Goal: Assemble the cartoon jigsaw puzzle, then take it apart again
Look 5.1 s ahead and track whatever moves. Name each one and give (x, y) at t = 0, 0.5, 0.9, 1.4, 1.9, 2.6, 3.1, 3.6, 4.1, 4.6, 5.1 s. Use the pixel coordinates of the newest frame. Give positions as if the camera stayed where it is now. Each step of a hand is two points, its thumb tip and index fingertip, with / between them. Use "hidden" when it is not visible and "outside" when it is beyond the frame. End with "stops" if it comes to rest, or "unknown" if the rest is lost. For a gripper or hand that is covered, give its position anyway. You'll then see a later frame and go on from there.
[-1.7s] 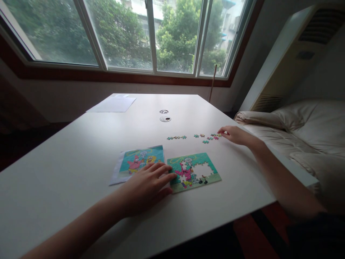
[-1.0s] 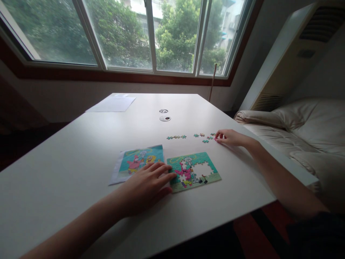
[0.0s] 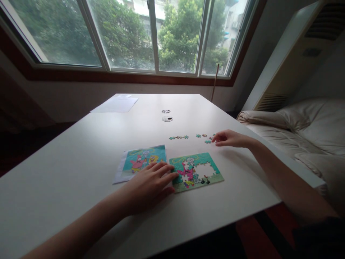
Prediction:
pink jigsaw piece: (213, 140) (186, 172) (183, 176) (186, 176) stops
teal and pink jigsaw piece: (211, 137) (211, 137) (211, 137) (211, 137) (211, 137) (211, 137) (211, 137) (212, 138) (204, 137) (185, 156) (183, 162)
right hand: (216, 146)/(213, 144) (188, 176)/(188, 170) (183, 178)/(187, 176) (186, 172)/(190, 170) (199, 157)/(198, 158) (224, 135)/(224, 136) (216, 137)/(216, 137) (216, 140)/(215, 139) (206, 139)/(206, 137) (186, 156)/(183, 157) (184, 160)/(181, 161)

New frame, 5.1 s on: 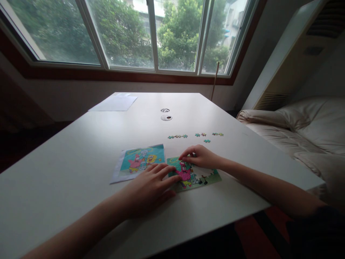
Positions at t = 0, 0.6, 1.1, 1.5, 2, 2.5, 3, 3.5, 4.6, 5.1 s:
teal and pink jigsaw piece: (181, 161) (183, 165) (182, 168) stops
yellow and green jigsaw piece: (221, 134) (221, 134) (221, 134) (221, 134) (221, 134) (223, 136) (220, 140) (213, 143) (211, 140) (214, 140)
left hand: (173, 192)/(184, 180) (173, 191)/(183, 180) (170, 188)/(179, 176) (171, 188)/(178, 179) (171, 192)/(177, 185) stops
right hand: (183, 160)/(179, 161) (181, 165)/(183, 160) (205, 153)/(204, 153) (209, 158)/(207, 156) (228, 136)/(227, 136) (225, 136)/(223, 136) (220, 143)/(222, 141) (215, 146)/(215, 145) (209, 141)/(209, 141) (216, 141)/(214, 140)

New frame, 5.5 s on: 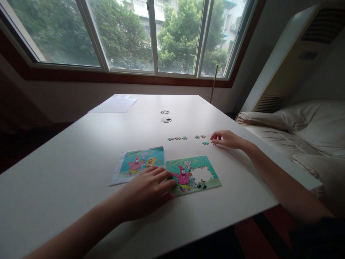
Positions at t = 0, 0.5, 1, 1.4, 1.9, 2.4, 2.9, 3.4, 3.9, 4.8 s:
teal jigsaw piece: (184, 137) (184, 137) (185, 139) (187, 141) (202, 157) (195, 160) (192, 169) (192, 171) (193, 172) hidden
left hand: (172, 195)/(176, 188) (174, 198)/(176, 189) (173, 198)/(176, 189) (173, 198)/(176, 189) (185, 197)/(190, 182) (186, 182)/(190, 176) (187, 182)/(191, 177) (187, 182)/(191, 178) (188, 184)/(190, 178) (192, 192)/(197, 175)
right hand: (213, 141)/(212, 142) (194, 144)/(191, 143) (185, 142)/(184, 140) (187, 144)/(185, 141) (204, 158)/(201, 156) (198, 161)/(193, 159) (194, 170)/(193, 169) (194, 171)/(194, 170) (199, 161)/(199, 160) (211, 153)/(211, 152)

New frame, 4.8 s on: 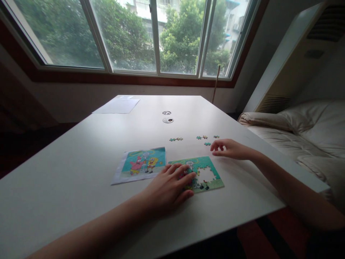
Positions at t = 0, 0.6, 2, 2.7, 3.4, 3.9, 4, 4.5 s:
yellow and green jigsaw piece: (216, 144) (216, 144) (216, 144) (216, 146) (202, 162) stops
right hand: (213, 154)/(212, 153) (219, 144)/(217, 143) (219, 144)/(219, 145) (217, 148)/(217, 145) (205, 164)/(199, 163) (203, 161)/(203, 160) (203, 162)/(204, 162) (203, 161)/(199, 161)

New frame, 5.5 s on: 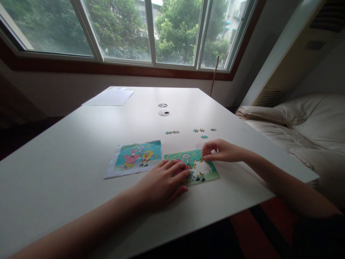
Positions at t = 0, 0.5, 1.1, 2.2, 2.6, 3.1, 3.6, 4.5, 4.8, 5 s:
yellow and red jigsaw piece: (202, 129) (202, 129) (202, 129) (202, 129) (202, 129) (202, 144) (199, 169) stops
right hand: (205, 160)/(204, 158) (202, 163)/(203, 161) (201, 162)/(202, 160) (206, 131)/(204, 128) (203, 133)/(203, 130) (204, 146)/(201, 144) (201, 169)/(197, 168) (204, 156)/(204, 155) (203, 149)/(201, 150) (197, 140)/(195, 141)

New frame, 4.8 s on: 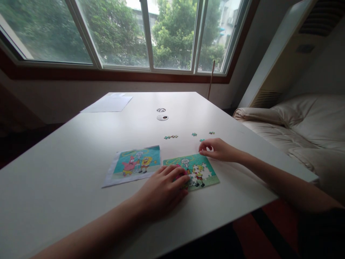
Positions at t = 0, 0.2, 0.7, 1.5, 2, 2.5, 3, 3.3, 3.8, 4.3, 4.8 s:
yellow and brown jigsaw piece: (175, 136) (175, 136) (174, 136) (176, 139) (199, 154) (195, 168) stops
right hand: (202, 153)/(200, 154) (195, 145)/(194, 145) (176, 137)/(176, 136) (179, 141)/(176, 139) (200, 152)/(196, 153) (197, 168)/(194, 167) (195, 170)/(194, 167) (196, 171)/(195, 165) (210, 141)/(209, 141) (207, 141)/(206, 140) (206, 142)/(205, 140)

